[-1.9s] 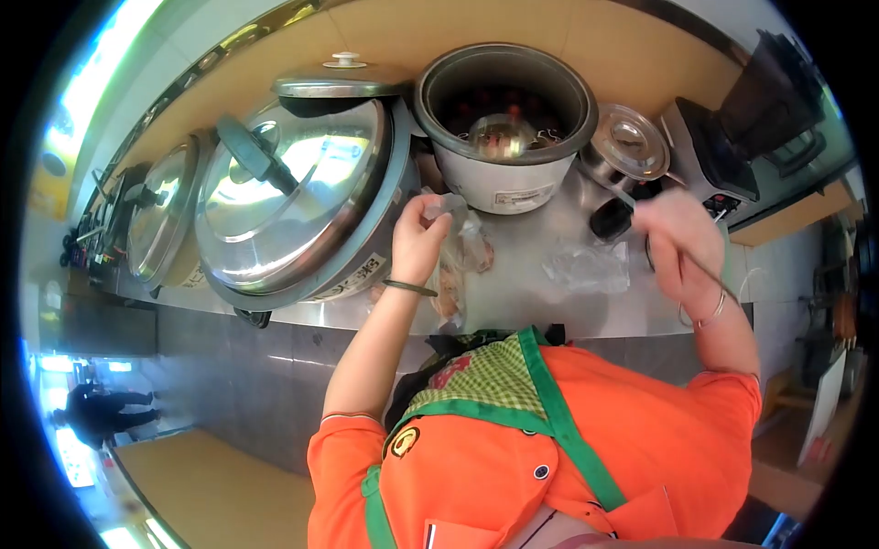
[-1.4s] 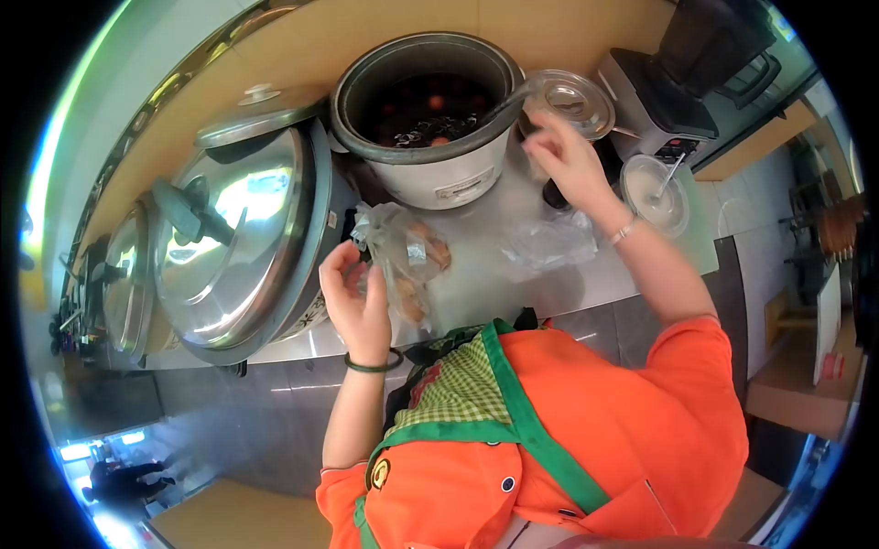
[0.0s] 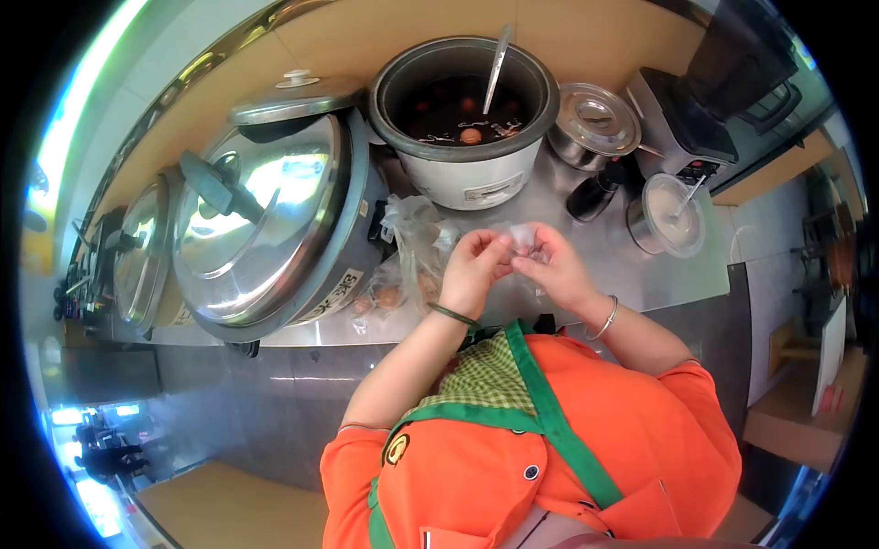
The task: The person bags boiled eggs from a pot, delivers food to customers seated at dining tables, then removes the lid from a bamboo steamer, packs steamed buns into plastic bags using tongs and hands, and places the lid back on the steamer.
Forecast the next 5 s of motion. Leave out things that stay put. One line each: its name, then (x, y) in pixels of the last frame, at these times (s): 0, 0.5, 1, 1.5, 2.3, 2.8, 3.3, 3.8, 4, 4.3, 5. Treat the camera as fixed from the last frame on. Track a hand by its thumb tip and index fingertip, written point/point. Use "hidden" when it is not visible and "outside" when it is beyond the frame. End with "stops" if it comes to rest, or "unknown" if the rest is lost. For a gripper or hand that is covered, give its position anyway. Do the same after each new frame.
slotted metal ladle: (494, 75) (494, 75) (494, 75) (494, 77) (513, 89) (555, 99) (548, 243) (507, 74) (473, 105) (487, 78) (526, 83)
clear plastic bag of eggs: (522, 242) (518, 240) (505, 232) (504, 230) (481, 214) (500, 219) (525, 265) (509, 246) (508, 244) (502, 239) (489, 256)
left hand: (505, 240)/(504, 240) (500, 252)/(492, 224) (464, 221)/(479, 236) (470, 231)/(468, 232) (442, 213)/(443, 215) (463, 203)/(466, 201) (498, 234)/(500, 229) (485, 227)/(487, 226) (479, 231)/(481, 229) (471, 231)/(473, 230) (470, 222)/(472, 222)
right hand: (518, 261)/(517, 241) (550, 214)/(553, 204) (548, 229)/(540, 194) (481, 77)/(491, 83) (536, 46)/(531, 63) (608, 53)/(597, 67) (569, 266)/(571, 260) (522, 66)/(524, 64) (478, 90)/(480, 86) (480, 55)/(485, 57) (560, 27)/(555, 46)

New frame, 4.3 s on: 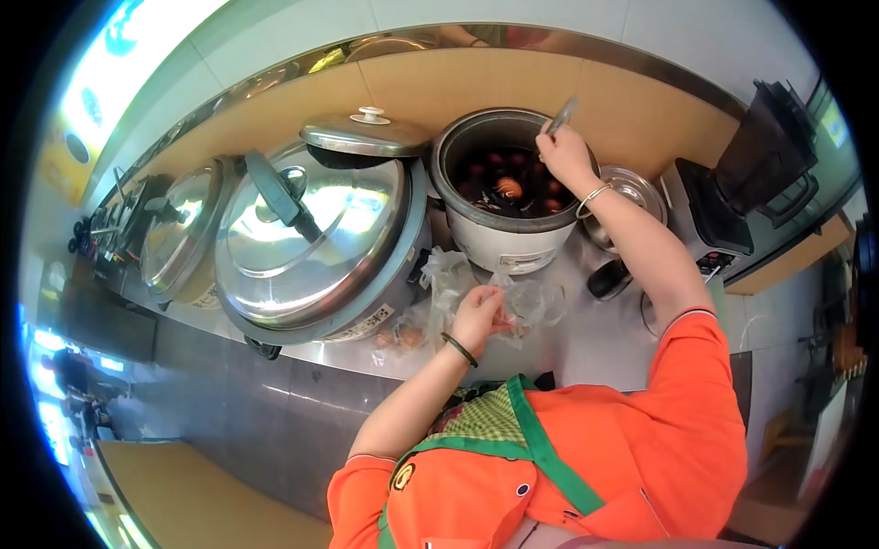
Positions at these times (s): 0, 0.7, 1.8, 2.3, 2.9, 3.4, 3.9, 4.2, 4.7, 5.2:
slotted metal ladle: (538, 154) (575, 168) (594, 228) (561, 193) (556, 206) stops
clear plastic bag of eggs: (450, 277) (450, 277) (450, 277) (450, 277) (450, 277) (450, 277) (450, 277) (472, 313) (478, 330) (426, 398)
clear plastic bag of eggs: (527, 305) (514, 318) hidden hidden (512, 351) (431, 445) (426, 430) (435, 417) (431, 431) (405, 439)
left hand: (501, 293)/(503, 293) (504, 285)/(505, 286) (512, 327)/(501, 302) (527, 322)/(523, 318) (514, 346)/(508, 324) (429, 435)/(443, 432) (398, 423)/(392, 393) (412, 408)/(403, 377) (403, 435)/(411, 399) (390, 447)/(390, 409)
right hand: (538, 136)/(542, 138) (611, 126)/(603, 141) (642, 273)/(635, 262) (568, 201)/(561, 192) (526, 336)/(524, 319) (447, 329)/(446, 318) (511, 275)/(507, 273) (467, 284)/(476, 265) (476, 327)/(478, 318) (447, 445)/(439, 443)

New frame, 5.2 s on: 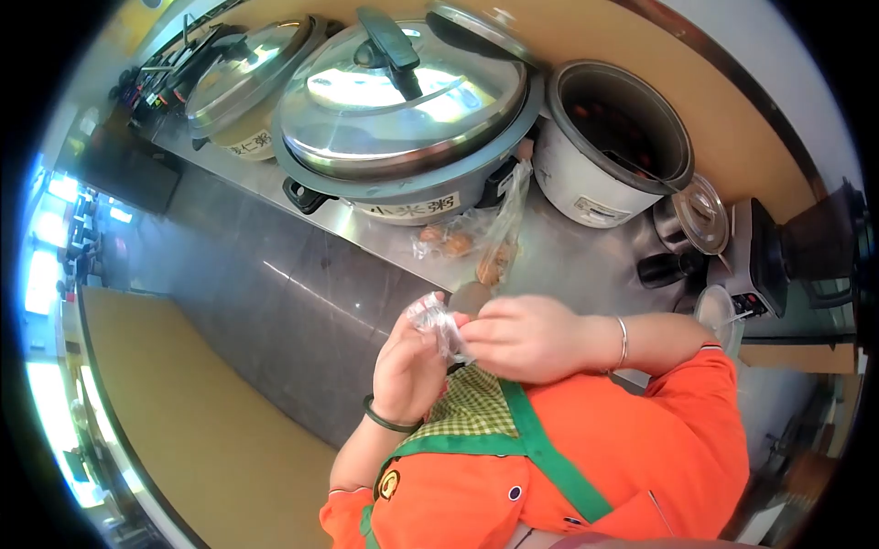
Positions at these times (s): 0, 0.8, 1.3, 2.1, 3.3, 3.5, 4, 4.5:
clear plastic bag of eggs: (467, 305) (430, 331) (436, 309) (439, 303) (397, 356) (335, 369) (223, 367) (149, 297)
clear plastic bag of eggs: (448, 336) (427, 340) (436, 319) (437, 312) (394, 363) (322, 380) (208, 373) (138, 295)
clear plastic bag of eggs: (496, 255) (517, 251) (546, 228) (555, 227) (405, 351) (351, 358) (239, 363) (162, 299)
clear plastic bag of eggs: (448, 240) (448, 240) (448, 240) (448, 240) (450, 248) (409, 282) (225, 335) (154, 300)
left hand: (428, 340)/(441, 298) (399, 330)/(396, 298) (409, 332)/(401, 300) (421, 318)/(417, 286) (346, 375)/(346, 354) (298, 387)/(299, 366) (193, 360)/(193, 349) (133, 297)/(133, 294)
right hand: (492, 357)/(485, 353) (528, 209)/(523, 211) (592, 175)/(588, 165) (566, 181)/(561, 165) (439, 232)/(436, 232) (354, 269)/(361, 264) (194, 342)/(197, 338) (136, 287)/(126, 289)

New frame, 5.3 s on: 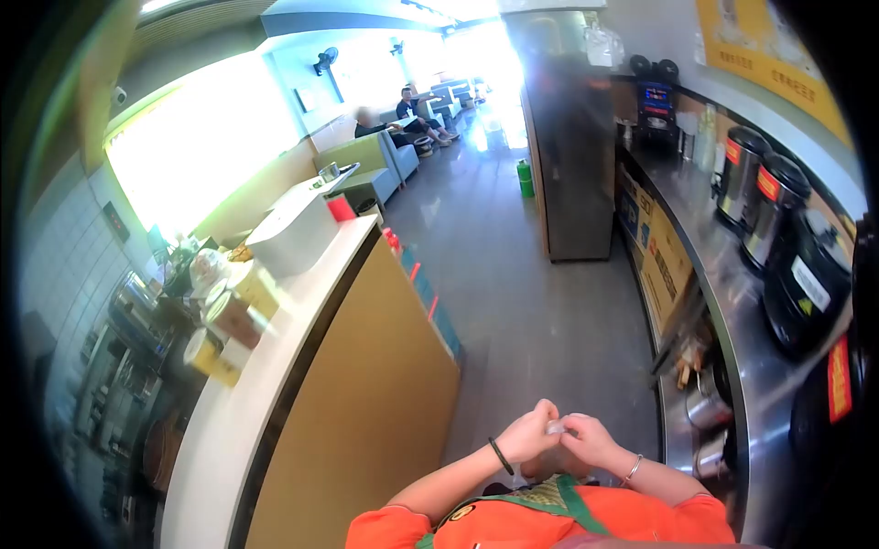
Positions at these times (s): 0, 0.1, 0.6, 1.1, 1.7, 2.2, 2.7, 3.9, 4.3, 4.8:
clear plastic bag of eggs: (547, 460) (546, 392) (507, 223) (478, 158) (438, 138) (438, 124) (443, 116) (422, 103) (414, 106) (400, 109)
clear plastic bag of eggs: (547, 460) (546, 392) (507, 223) (478, 158) (438, 138) (438, 124) (443, 116) (421, 104) (413, 106) (400, 110)
clear plastic bag of eggs: (547, 460) (546, 404) (519, 246) (485, 179) (440, 155) (437, 137) (445, 127) (425, 111) (416, 113) (401, 117)
clear plastic bag of eggs: (549, 460) (549, 401) (517, 240) (485, 175) (440, 151) (437, 135) (444, 125) (426, 112) (417, 114) (402, 116)
left hand: (557, 434)/(552, 415) (551, 369)/(544, 353) (499, 211)/(500, 209) (471, 153)/(475, 155) (437, 134)/(439, 136) (431, 121)/(432, 123) (442, 114)/(443, 115) (420, 102)/(420, 102) (410, 104)/(410, 104) (396, 108)/(396, 108)
right hand: (560, 438)/(557, 429) (558, 376)/(556, 371) (512, 213)/(513, 216) (478, 156)/(477, 158) (511, 175)/(514, 176) (503, 163)/(505, 166) (455, 113)/(455, 113) (421, 101)/(421, 102) (413, 103)/(413, 103) (402, 106)/(402, 106)

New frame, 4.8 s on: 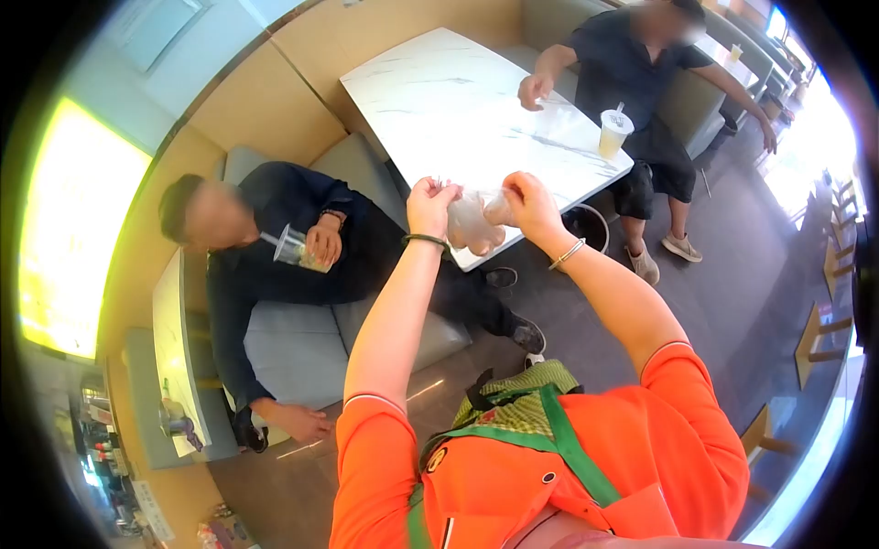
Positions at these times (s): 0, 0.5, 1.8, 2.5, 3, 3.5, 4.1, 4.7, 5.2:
clear plastic bag of eggs: (471, 226) (477, 173) (470, 210) (748, 278) (798, 297) (819, 250) (815, 180) (799, 147) (799, 174)
clear plastic bag of eggs: (468, 226) (473, 185) (469, 227) (700, 235) (770, 226) (806, 181) (759, 94) (734, 65) (734, 65)
clear plastic bag of eggs: (474, 229) (477, 193) (520, 158) (506, 165) stops
clear plastic bag of eggs: (492, 220) (546, 161) (569, 129) stops
left hand: (452, 183)/(449, 183) (459, 143)/(456, 144) (465, 184)/(462, 184) (735, 204)/(735, 208) (799, 209)/(795, 208) (818, 161)/(816, 160) (771, 75)/(769, 76) (763, 106)/(762, 106) (807, 215)/(803, 218)
right hand: (510, 192)/(510, 189) (548, 137)/(549, 135) (522, 162)/(533, 146) (758, 273)/(753, 274) (806, 292)/(802, 299) (825, 248)/(823, 251) (821, 185)/(821, 189) (802, 148)/(801, 149) (801, 174)/(800, 176)

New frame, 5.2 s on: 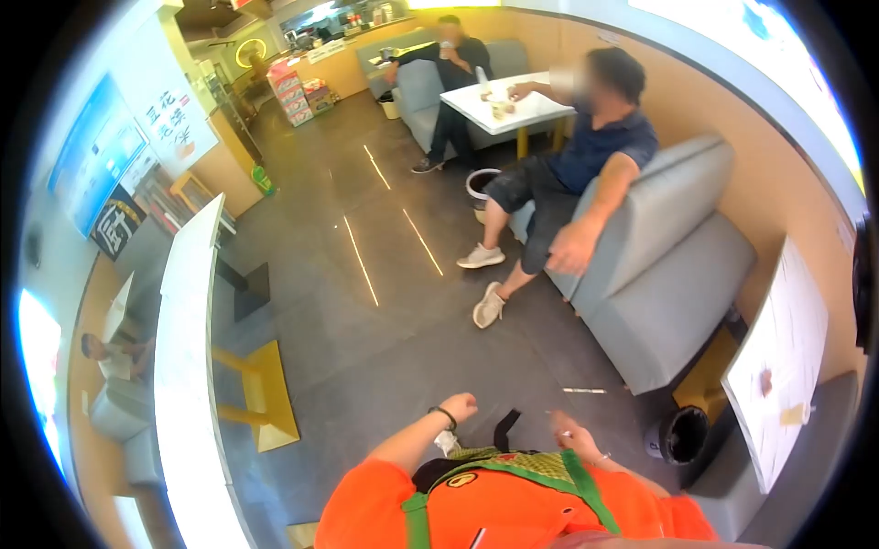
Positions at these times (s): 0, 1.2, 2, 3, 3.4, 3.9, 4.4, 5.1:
clear plastic bag of eggs: (560, 424) (242, 216) (233, 160) (174, 200) (149, 243) (130, 277) (114, 286) hidden
left hand: (475, 410)/(473, 401) (240, 209)/(245, 214) (226, 158)/(230, 162) (166, 201)/(167, 202) (143, 242)/(144, 243) (123, 278)/(123, 278) (126, 273)/(126, 275) (185, 212)/(185, 216)
right hand: (563, 432)/(560, 434) (348, 179)/(351, 180) (300, 140)/(300, 141) (208, 188)/(208, 188) (197, 206)/(198, 208) (168, 234)/(169, 235) (166, 239)/(166, 240) (194, 206)/(196, 210)

